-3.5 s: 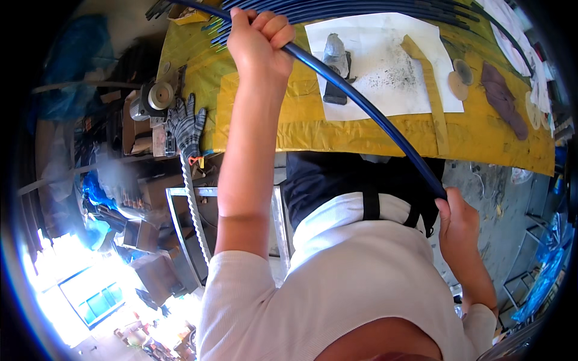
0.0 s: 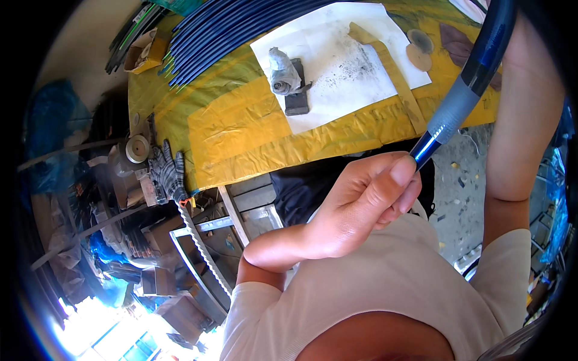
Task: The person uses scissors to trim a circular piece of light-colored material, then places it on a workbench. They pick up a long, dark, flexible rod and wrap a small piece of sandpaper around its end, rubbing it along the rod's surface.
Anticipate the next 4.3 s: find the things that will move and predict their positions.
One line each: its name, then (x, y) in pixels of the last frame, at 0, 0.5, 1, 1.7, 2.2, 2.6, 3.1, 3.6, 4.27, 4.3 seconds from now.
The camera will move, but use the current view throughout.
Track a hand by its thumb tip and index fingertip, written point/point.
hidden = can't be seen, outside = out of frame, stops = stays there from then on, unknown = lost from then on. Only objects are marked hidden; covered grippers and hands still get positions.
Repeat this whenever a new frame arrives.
long dark blue flexible rod: (488, 50) (500, 61) (479, 56) (121, 49) (100, 87) (101, 104) (56, 134) (45, 141) (35, 141) (36, 139)
long dark blue flexible rod: hidden hidden hidden hidden (309, 6) (290, 19) outside (318, 43) stops
left hand: (405, 153)/(401, 210) (418, 154)/(407, 210) (427, 152)/(428, 176) (200, 129)/(221, 104) (189, 155)/(207, 125) (180, 158)/(199, 131) (93, 120)/(109, 99) (63, 112)/(73, 99) (50, 121)/(58, 108) (50, 117)/(59, 102)

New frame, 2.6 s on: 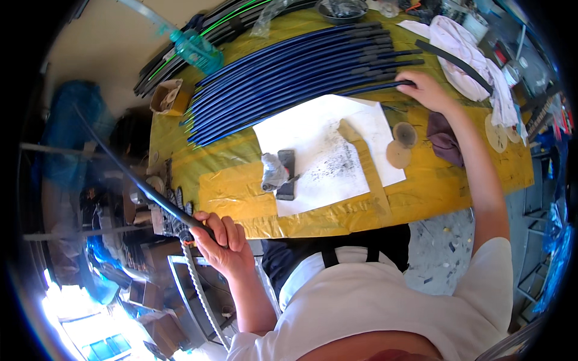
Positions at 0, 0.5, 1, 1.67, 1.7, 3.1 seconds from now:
long dark blue flexible rod: (135, 180) (96, 185) (84, 182) (76, 184) (78, 183) (117, 251)
long dark blue flexible rod: (294, 103) (342, 39) (322, 115) (322, 121) (324, 120) (217, 283)
left hand: (191, 231)/(205, 215) (129, 188)/(141, 176) (101, 167)/(111, 163) (91, 175)/(100, 173) (92, 172)/(101, 169) (134, 252)/(146, 241)
right hand: (400, 88)/(401, 82) (492, 141)/(495, 122) (493, 171)/(494, 166) (488, 177)/(483, 192) (489, 179)/(484, 193) (404, 232)/(383, 224)

